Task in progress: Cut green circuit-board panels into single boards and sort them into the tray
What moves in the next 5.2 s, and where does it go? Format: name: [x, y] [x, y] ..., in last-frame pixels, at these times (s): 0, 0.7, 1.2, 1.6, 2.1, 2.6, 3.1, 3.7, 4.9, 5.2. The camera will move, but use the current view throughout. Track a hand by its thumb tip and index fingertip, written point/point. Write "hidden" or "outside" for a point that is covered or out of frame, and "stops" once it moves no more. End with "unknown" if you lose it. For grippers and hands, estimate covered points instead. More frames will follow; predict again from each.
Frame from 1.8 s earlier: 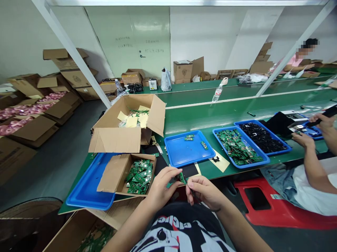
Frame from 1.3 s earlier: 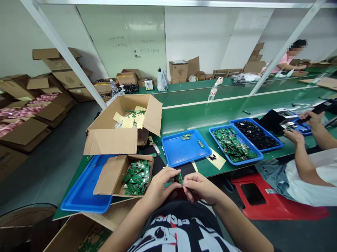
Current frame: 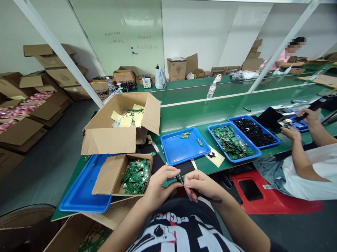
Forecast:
green circuit board with black ribbon: [180, 179] [177, 176] [178, 179] [179, 183] [182, 190] [183, 195] [182, 204] [180, 177] [178, 181] [178, 180]
left hand: [180, 185]/[181, 175] [176, 181]/[175, 171] [176, 183]/[178, 172] [179, 186]/[184, 176] [183, 191]/[188, 191] [185, 195]/[188, 199] [181, 198]/[189, 198] [181, 184]/[184, 172] [175, 180]/[178, 184] [176, 179]/[178, 181]
right hand: [182, 183]/[189, 194] [183, 180]/[179, 173] [184, 174]/[183, 176] [187, 169]/[185, 170] [188, 172]/[185, 172] [189, 177]/[183, 180] [190, 184]/[182, 188] [210, 166]/[208, 156] [185, 185]/[186, 189] [183, 187]/[184, 191]

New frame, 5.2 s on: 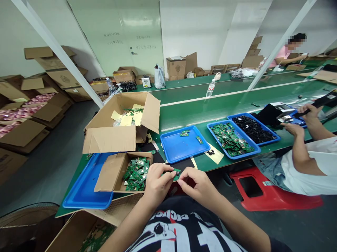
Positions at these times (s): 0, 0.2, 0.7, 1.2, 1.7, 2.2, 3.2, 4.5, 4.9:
green circuit board with black ribbon: [176, 174] [177, 171] [174, 169] [174, 172] [174, 169] [175, 165] [175, 174] [178, 173] [177, 171]
left hand: [174, 174]/[175, 176] [174, 175]/[177, 175] [172, 171]/[174, 174] [172, 176]/[178, 166] [176, 174]/[178, 160] [173, 171]/[176, 157] [176, 181]/[183, 167] [168, 174]/[180, 172] [167, 174]/[178, 171]
right hand: [181, 181]/[181, 185] [178, 181]/[178, 186] [180, 179]/[181, 183] [182, 175]/[185, 177] [182, 174]/[181, 177] [179, 173]/[176, 175] [183, 168]/[183, 171] [184, 174]/[183, 179] [182, 173]/[181, 177]

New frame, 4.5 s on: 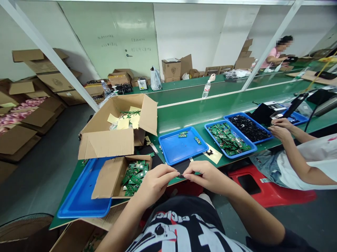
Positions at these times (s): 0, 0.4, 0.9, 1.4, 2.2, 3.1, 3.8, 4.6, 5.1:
green circuit board with black ribbon: [180, 176] [178, 174] [177, 172] [176, 165] [173, 167] [185, 170] [198, 152] hidden hidden
left hand: [170, 178]/[181, 175] [168, 177]/[179, 174] [170, 175]/[178, 172] [179, 173]/[182, 170] [179, 177]/[180, 178] [186, 182]/[184, 184] [188, 167]/[185, 161] [180, 167]/[176, 166] [174, 175]/[171, 173]
right hand: [185, 177]/[185, 181] [184, 176]/[182, 180] [182, 173]/[182, 178] [182, 170]/[181, 174] [183, 174]/[182, 179] [186, 171]/[189, 164] [201, 151]/[205, 150] [207, 140]/[206, 137] [199, 143]/[199, 140]

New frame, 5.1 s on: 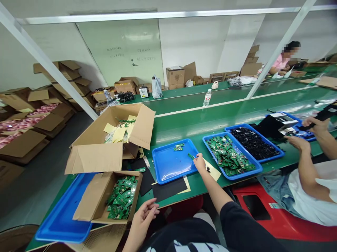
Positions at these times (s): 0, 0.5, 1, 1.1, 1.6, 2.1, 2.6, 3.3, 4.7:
green circuit board with black ribbon: [191, 157] [159, 190] [146, 202] [146, 203] [149, 204] [152, 213] [151, 220] [151, 218] [152, 224]
left hand: [156, 207]/[156, 201] [159, 188]/[163, 184] [154, 201]/[155, 198] [156, 203]/[157, 199] [158, 207]/[158, 205] [161, 215]/[158, 217] [159, 221]/[156, 221] [157, 214]/[159, 213] [157, 215]/[163, 212]
right hand: [195, 160]/[195, 156] [165, 196]/[171, 189] [159, 214]/[158, 195] [157, 218]/[155, 199] [159, 218]/[158, 200] [165, 211]/[159, 207] [167, 208]/[161, 204] [163, 216]/[164, 222] [162, 215]/[166, 222]

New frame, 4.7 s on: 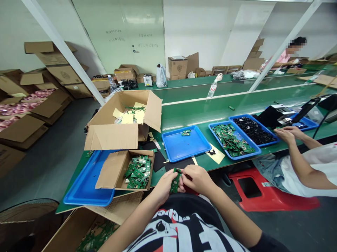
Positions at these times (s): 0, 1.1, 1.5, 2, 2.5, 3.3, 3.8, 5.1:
green circuit board with black ribbon: [175, 181] [174, 179] [176, 178] [178, 176] [178, 170] [180, 174] [182, 175] [178, 169]
left hand: [180, 174]/[184, 172] [179, 170]/[179, 177] [180, 172]/[181, 179] [182, 174]/[182, 185] [178, 176]/[180, 163] [179, 178]/[181, 169] [182, 180]/[184, 170] [181, 176]/[177, 168]
right hand: [183, 175]/[186, 181] [183, 170]/[185, 175] [183, 168]/[183, 171] [184, 170]/[179, 156] [188, 168]/[184, 170] [184, 179]/[188, 189] [186, 180]/[190, 190] [185, 173]/[180, 165]

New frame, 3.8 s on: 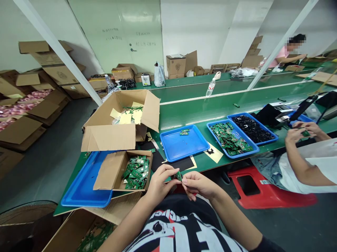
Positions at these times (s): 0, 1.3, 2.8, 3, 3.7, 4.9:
green circuit board with black ribbon: [179, 176] [174, 170] [175, 167] [174, 167] [175, 171] [180, 181]
left hand: [179, 181]/[180, 171] [177, 178]/[174, 169] [174, 170]/[173, 163] [175, 172]/[172, 163] [179, 180]/[178, 169] [181, 185]/[187, 180]
right hand: [182, 181]/[186, 191] [182, 174]/[177, 166] [178, 178]/[181, 180] [180, 175]/[184, 179] [180, 176]/[183, 179] [187, 170]/[184, 172]

